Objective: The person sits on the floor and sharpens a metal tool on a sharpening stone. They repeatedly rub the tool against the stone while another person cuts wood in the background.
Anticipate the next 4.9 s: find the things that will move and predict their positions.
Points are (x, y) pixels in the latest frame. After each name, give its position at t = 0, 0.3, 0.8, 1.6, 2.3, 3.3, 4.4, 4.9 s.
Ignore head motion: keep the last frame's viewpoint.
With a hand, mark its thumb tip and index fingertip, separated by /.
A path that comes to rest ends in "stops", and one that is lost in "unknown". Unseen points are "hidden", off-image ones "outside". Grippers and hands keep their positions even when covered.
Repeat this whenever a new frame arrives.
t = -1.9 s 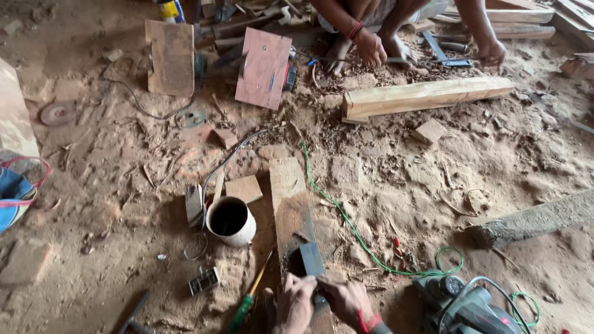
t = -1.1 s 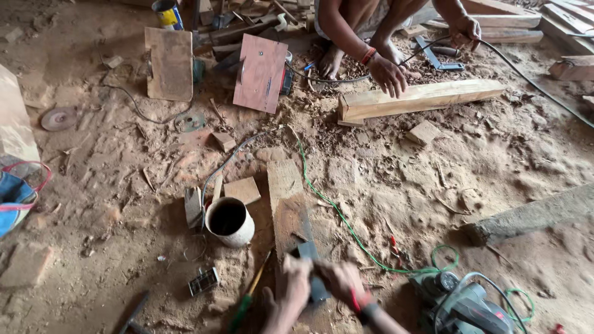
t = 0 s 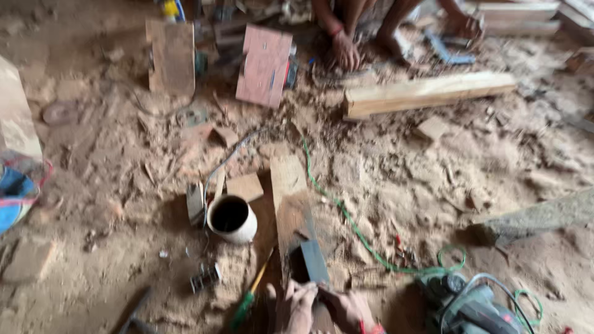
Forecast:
metal planer blade holder: (319, 292) (323, 255) (313, 250) (319, 285) (316, 251) (312, 257) (313, 258) (316, 252)
left hand: (310, 281)/(312, 276) (314, 254)/(316, 252) (302, 249)/(308, 245) (317, 279)/(319, 276) (302, 252)/(309, 248) (303, 260)/(308, 257) (300, 260)/(305, 262) (304, 249)/(310, 245)
right hand: (323, 292)/(313, 278) (324, 263)/(320, 254) (315, 252)/(311, 245) (322, 288)/(318, 275) (319, 256)/(314, 245) (317, 264)/(313, 256) (317, 265)/(313, 254) (317, 256)/(316, 246)

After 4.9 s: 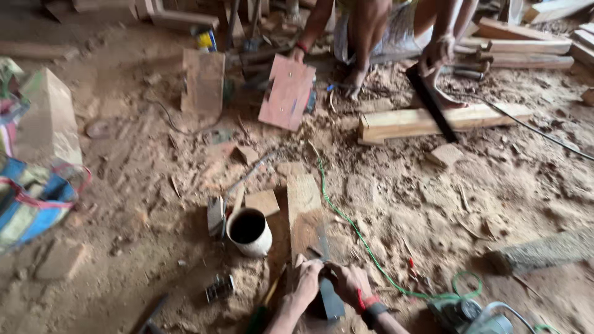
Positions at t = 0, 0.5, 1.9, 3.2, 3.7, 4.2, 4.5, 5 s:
metal planer blade holder: (327, 270) (325, 279) (321, 270) (326, 293) (327, 295) (327, 289) (331, 289) (326, 293)
left hand: (315, 267)/(321, 263) (316, 278)/(319, 284) (315, 267)/(318, 269) (315, 294)/(321, 290) (317, 294)/(321, 298) (321, 285)/(322, 293) (321, 285)/(322, 290) (319, 290)/(319, 301)
right hand: (328, 275)/(327, 265) (326, 286)/(325, 275) (326, 277)/(323, 267) (333, 295)/(326, 278) (331, 298)/(324, 278) (334, 293)/(328, 278) (337, 293)/(330, 281) (333, 300)/(325, 291)

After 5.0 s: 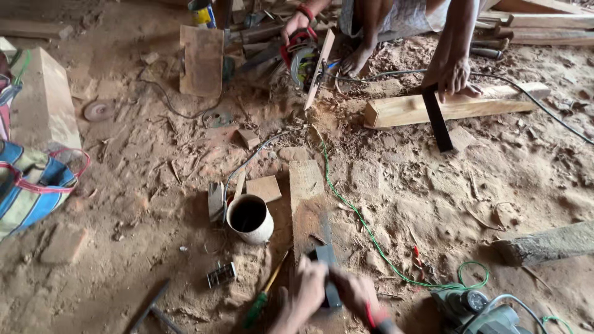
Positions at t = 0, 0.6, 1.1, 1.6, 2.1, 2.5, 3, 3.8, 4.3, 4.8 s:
metal planer blade holder: (329, 273) (328, 294) (328, 286) (328, 291) (330, 290) (330, 283) (331, 280) (329, 256) (330, 244) (329, 247)
left hand: (321, 270)/(322, 280) (316, 274)/(322, 273) (324, 280)/(327, 280) (321, 279)/(324, 286) (323, 287)/(329, 280) (320, 280)/(324, 281) (322, 276)/(325, 279) (319, 253)/(325, 251) (317, 242)/(322, 243) (318, 245)/(322, 245)
right hand: (335, 279)/(327, 271) (333, 292)/(328, 280) (335, 288)/(328, 276) (335, 289)/(329, 275) (337, 290)/(327, 277) (336, 286)/(330, 275) (336, 281)/(330, 268) (333, 257)/(329, 250) (334, 247)/(332, 242) (335, 250)/(329, 241)

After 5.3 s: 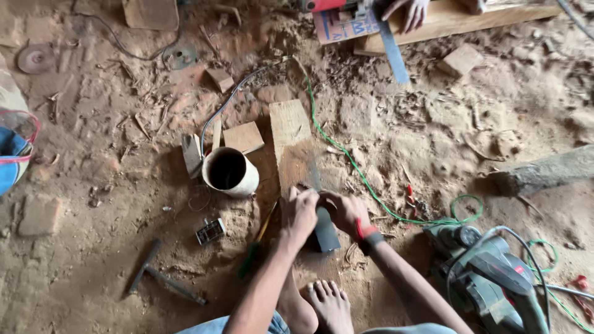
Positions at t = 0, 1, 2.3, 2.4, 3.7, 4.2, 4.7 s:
metal planer blade holder: (321, 200) (326, 207) (331, 253) (332, 225) (228, 172) (233, 171) (239, 169)
left hand: (310, 200)/(313, 202) (315, 204)/(322, 199) (319, 239)/(325, 236) (318, 226)/(320, 237) (225, 180)/(220, 172) (232, 186)/(230, 168) (239, 176)/(232, 157)
right hand: (324, 203)/(320, 194) (329, 208)/(326, 200) (338, 250)/(330, 232) (337, 230)/(332, 217) (295, 312)/(290, 288) (285, 305)/(276, 285) (300, 309)/(293, 287)

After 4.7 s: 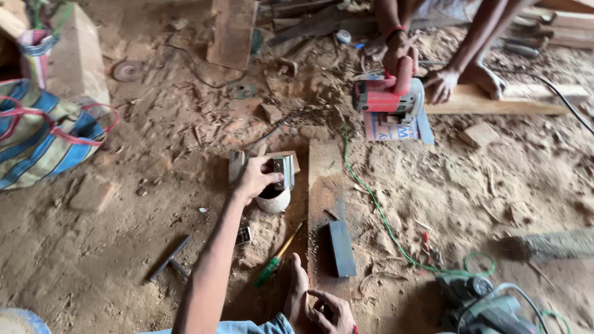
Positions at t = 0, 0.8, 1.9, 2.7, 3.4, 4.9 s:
metal planer blade holder: (282, 173) (342, 229) (344, 233) (348, 237) (350, 252) (342, 253)
left hand: (282, 178)/(277, 161) (336, 235)/(328, 212) (339, 239)/(340, 224) (343, 241)/(338, 226) (344, 255)/(342, 241) (339, 255)/(332, 244)
right hand: (315, 313)/(310, 291) (317, 309)/(310, 289) (317, 303)/(312, 291) (356, 249)/(367, 236) (359, 259)/(359, 252) (351, 265)/(353, 258)

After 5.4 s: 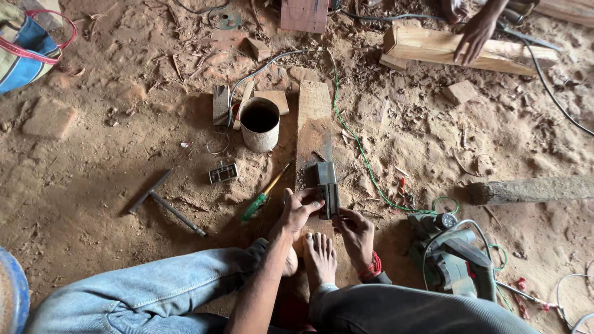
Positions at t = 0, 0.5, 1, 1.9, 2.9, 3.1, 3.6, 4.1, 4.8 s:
metal planer blade holder: (329, 200) (344, 192) (350, 207) (356, 204) (365, 181) (367, 180) (360, 178) (346, 181) (347, 147)
green-handled screwdriver: (265, 193) (265, 193) (265, 193) (265, 193) (303, 195) (302, 197) (288, 199) (283, 208) (292, 186)
left hand: (323, 204)/(320, 193) (335, 194)/(334, 179) (339, 200)/(331, 200) (289, 180)/(282, 171) (293, 214)/(297, 196) (292, 213)/(295, 198) (277, 211)/(287, 200) (271, 229)/(277, 211) (282, 189)/(287, 198)
right hand: (338, 217)/(338, 209) (376, 191)/(358, 181) (371, 189)/(344, 190) (368, 185)/(349, 185) (364, 162)/(351, 166) (364, 155)/(348, 166) (349, 155)/(339, 173) (333, 158)/(325, 178) (343, 123)/(330, 142)

